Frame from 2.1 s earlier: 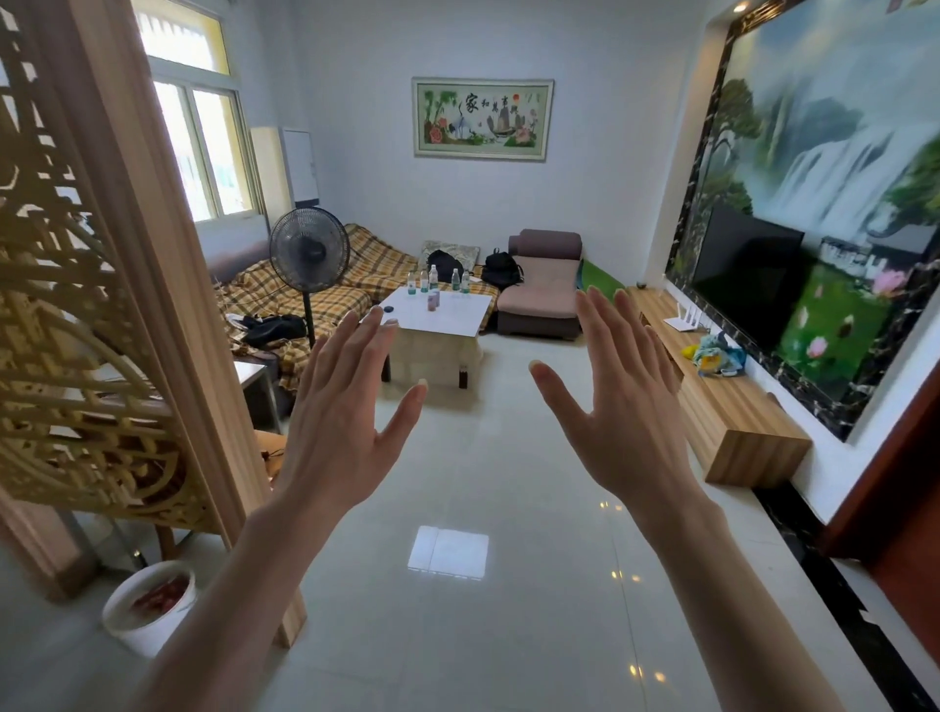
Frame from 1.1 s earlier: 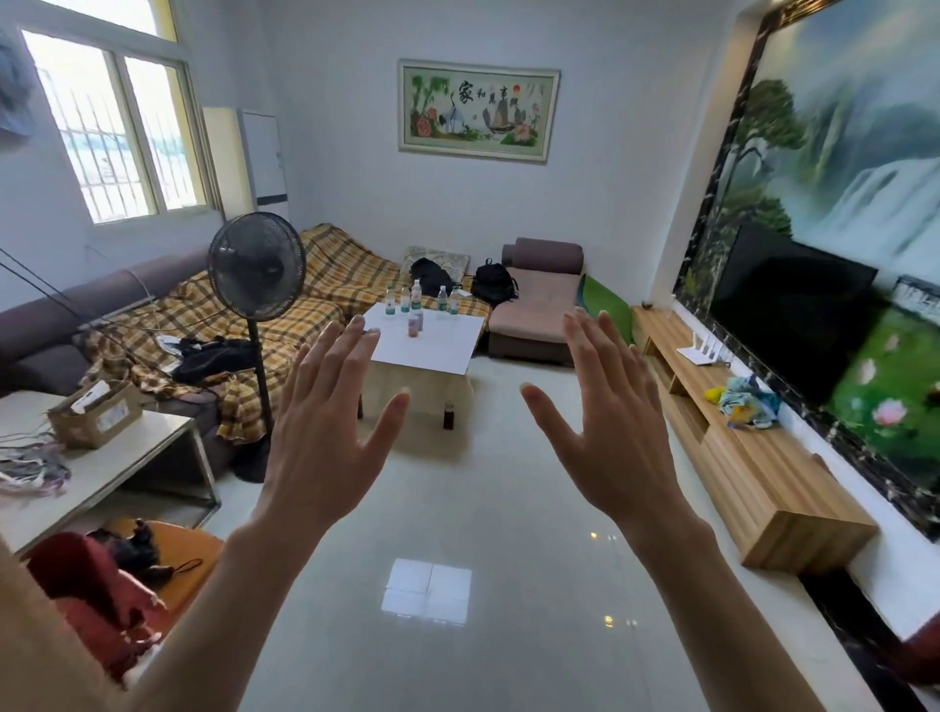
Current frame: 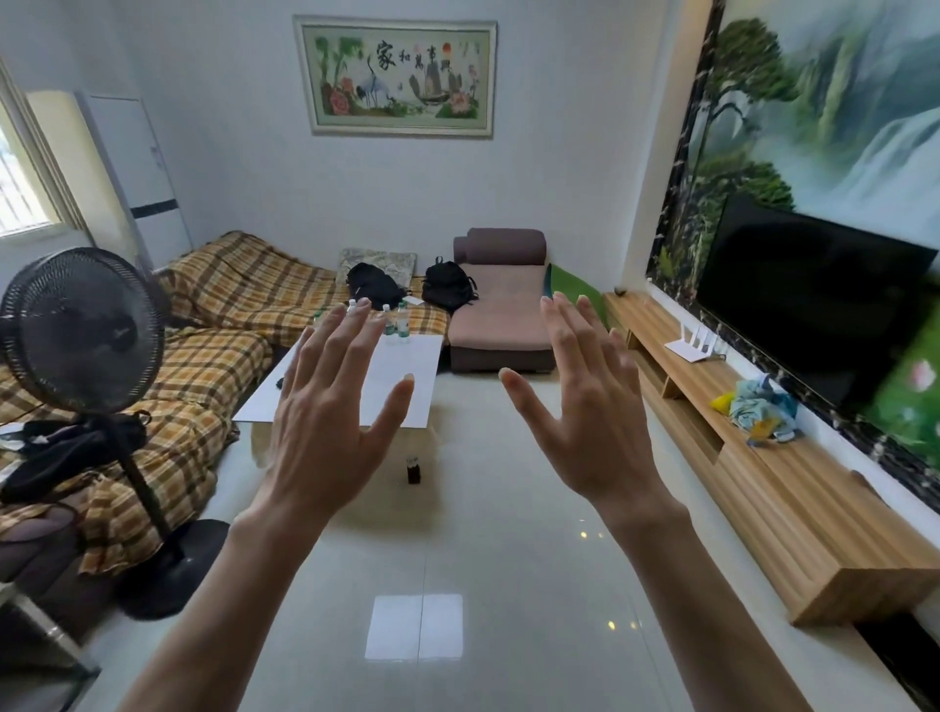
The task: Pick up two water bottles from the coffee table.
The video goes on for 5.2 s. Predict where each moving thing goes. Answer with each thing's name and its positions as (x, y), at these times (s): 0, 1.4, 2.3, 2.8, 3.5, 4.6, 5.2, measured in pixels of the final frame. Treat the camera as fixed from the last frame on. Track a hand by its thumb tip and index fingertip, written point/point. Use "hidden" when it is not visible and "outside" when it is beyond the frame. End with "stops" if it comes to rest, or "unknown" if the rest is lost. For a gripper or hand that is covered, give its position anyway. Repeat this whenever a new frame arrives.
left hand: (403, 377)/(376, 317) (423, 243)/(416, 225) (467, 217)/(460, 205) (449, 210)/(440, 201) (424, 217)/(412, 213) (392, 276)/(381, 274) (390, 303)/(381, 303)
right hand: (509, 368)/(551, 299) (462, 235)/(480, 215) (495, 207)/(507, 192) (475, 200)/(481, 186) (441, 209)/(440, 201) (404, 263)/(396, 257) (401, 300)/(394, 298)

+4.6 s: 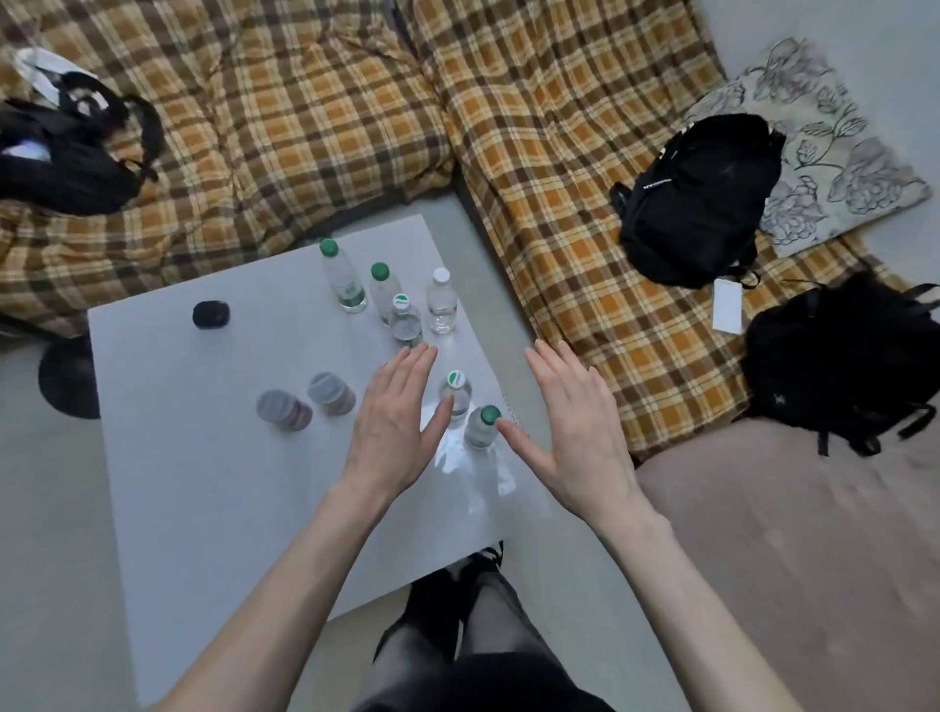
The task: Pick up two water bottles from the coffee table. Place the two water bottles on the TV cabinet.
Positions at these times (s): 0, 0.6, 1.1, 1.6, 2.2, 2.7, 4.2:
water bottle with white-and-green cap: (455, 395) (455, 395) (456, 393) (462, 392) (728, 497) outside hidden
green-capped water bottle: (482, 427) (482, 427) (482, 425) (527, 432) (765, 579) outside hidden
left hand: (444, 396)/(426, 350) (459, 392)/(456, 361) (453, 397)/(451, 385) (469, 391)/(463, 377) (768, 521)/(772, 487) outside unknown
right hand: (507, 416)/(537, 350) (478, 422)/(489, 386) (487, 422)/(491, 408) (533, 430)/(541, 416) (842, 616)/(861, 604) outside unknown

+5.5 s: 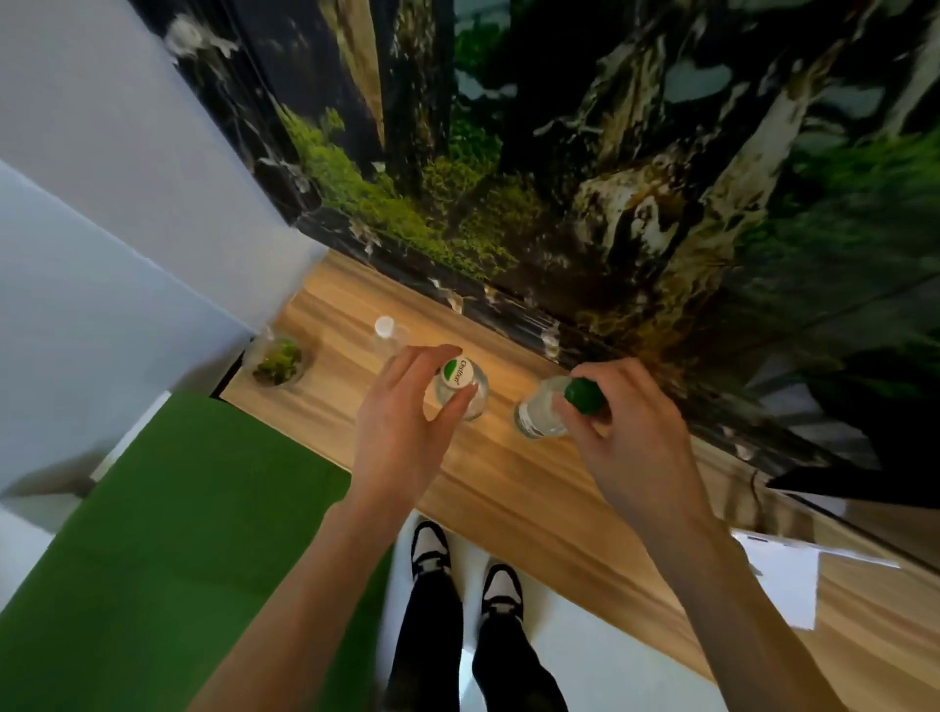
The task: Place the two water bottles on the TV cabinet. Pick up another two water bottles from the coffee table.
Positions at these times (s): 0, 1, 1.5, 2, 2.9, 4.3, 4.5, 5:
water bottle with white-and-green cap: (461, 386) (475, 361) (475, 362) (475, 362) hidden hidden hidden hidden
green-capped water bottle: (554, 408) (502, 379) (510, 382) (510, 382) (510, 382) hidden hidden hidden
left hand: (469, 391)/(459, 355) (478, 368)/(478, 344) (484, 373)/(476, 333) (467, 388)/(423, 321) unknown
right hand: (560, 402)/(569, 378) (501, 380)/(506, 366) (501, 386)/(525, 330) (558, 372)/(596, 282) unknown

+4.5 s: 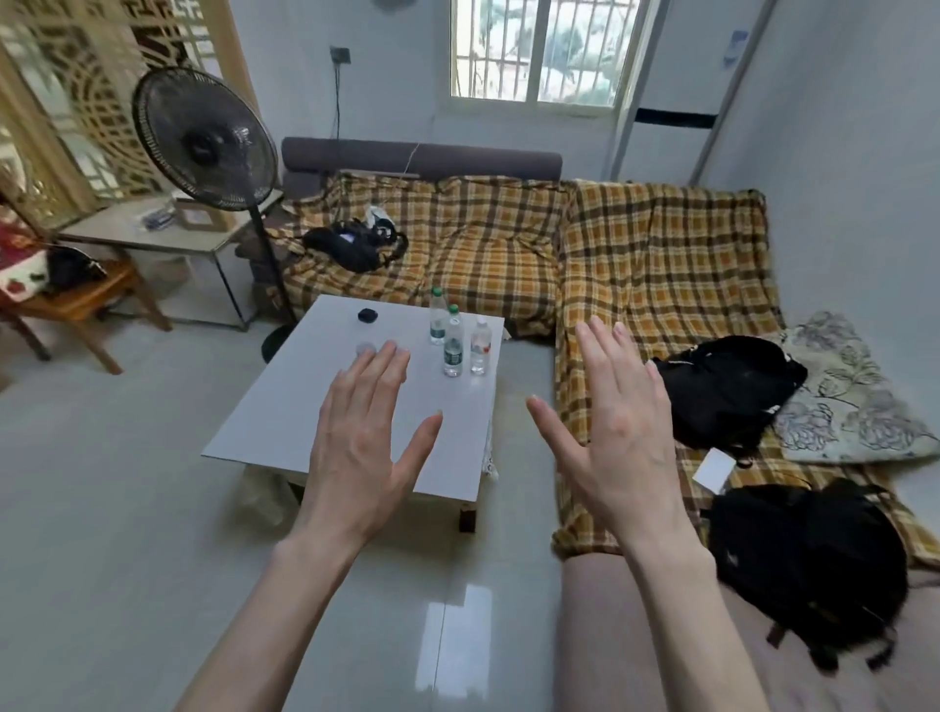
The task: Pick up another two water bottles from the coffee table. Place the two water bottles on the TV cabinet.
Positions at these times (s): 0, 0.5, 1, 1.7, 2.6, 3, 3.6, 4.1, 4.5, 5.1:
water bottle with white-and-green cap: (452, 349) (452, 349) (452, 349) (452, 349) (455, 349) (453, 352) (473, 315) (566, 346) (672, 457) outside
white-capped water bottle with red label: (480, 346) (480, 346) (480, 346) (480, 346) (476, 347) (480, 347) (508, 318) (608, 364) (737, 546) outside
left hand: (430, 411)/(399, 352) (450, 306)/(429, 271) (470, 265)/(450, 248) (458, 280)/(448, 266) (456, 323)/(455, 319) (453, 326)/(452, 322) (475, 288)/(472, 283) (573, 312)/(574, 304) (693, 424)/(698, 414) outside
right hand: (538, 394)/(588, 328) (519, 294)/(551, 252) (518, 252)/(536, 223) (476, 260)/(488, 241) (476, 328)/(476, 320) (486, 326)/(484, 320) (508, 287)/(515, 283) (614, 325)/(626, 324) (758, 504)/(781, 508) outside

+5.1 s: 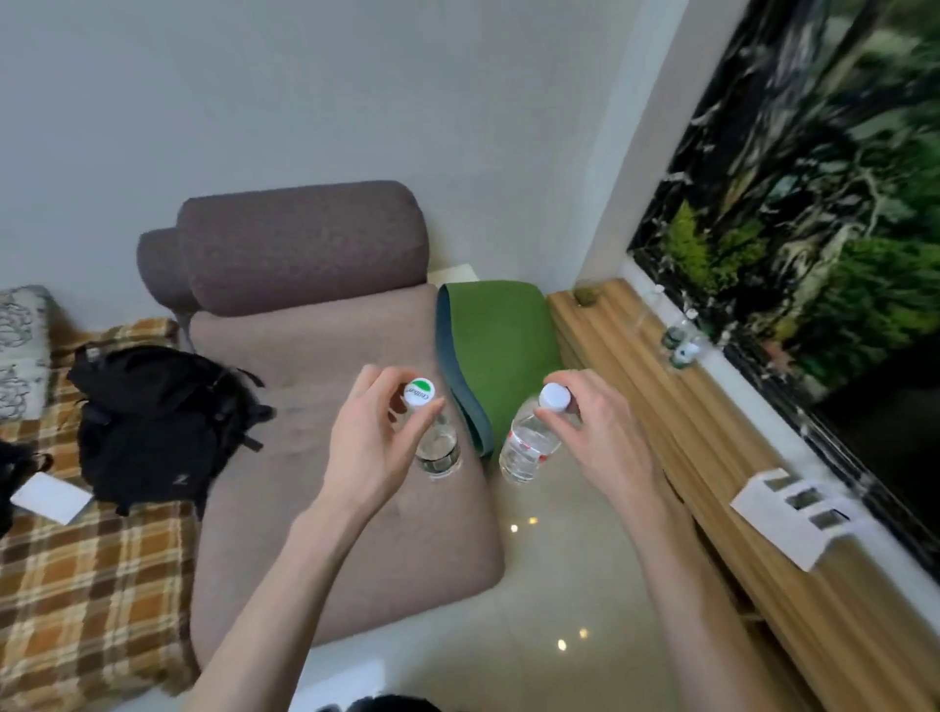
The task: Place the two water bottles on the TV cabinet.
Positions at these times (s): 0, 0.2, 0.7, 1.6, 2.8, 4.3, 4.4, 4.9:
water bottle with white-and-green cap: (433, 432) (536, 395) (680, 315) (806, 267) (764, 296) (743, 334) stops
white-capped water bottle with red label: (533, 435) (621, 408) (742, 374) (844, 315) (780, 326) (739, 363) stops
left hand: (438, 406)/(426, 393) (538, 366)/(528, 352) (685, 300)/(678, 289) (800, 273)/(792, 266) (747, 315)/(754, 313) (724, 356)/(730, 351) (727, 354)/(732, 347) (789, 277)/(794, 264)
right hand: (545, 414)/(549, 395) (633, 386)/(639, 370) (750, 351)/(762, 337) (849, 305)/(862, 300) (783, 330)/(791, 328) (729, 367)/(746, 361) (732, 362)/(752, 357) (817, 282)/(848, 280)

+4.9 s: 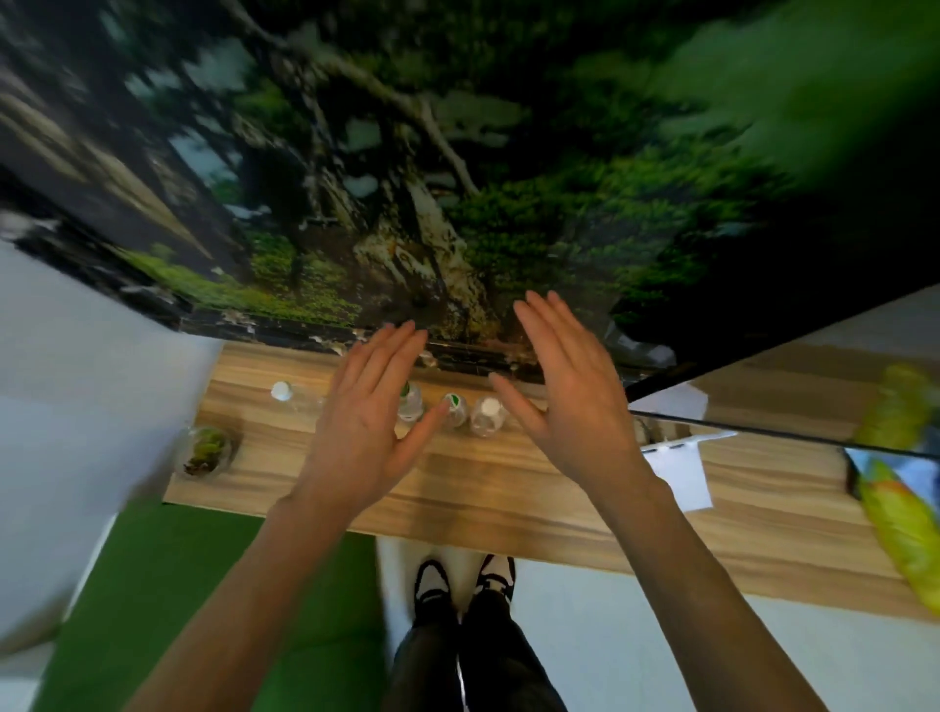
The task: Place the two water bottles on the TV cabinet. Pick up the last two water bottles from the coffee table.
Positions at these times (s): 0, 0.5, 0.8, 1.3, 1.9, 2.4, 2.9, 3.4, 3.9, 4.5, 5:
left hand: (445, 398)/(418, 334) (642, 454)/(618, 251) outside unknown
right hand: (496, 370)/(527, 303) outside unknown

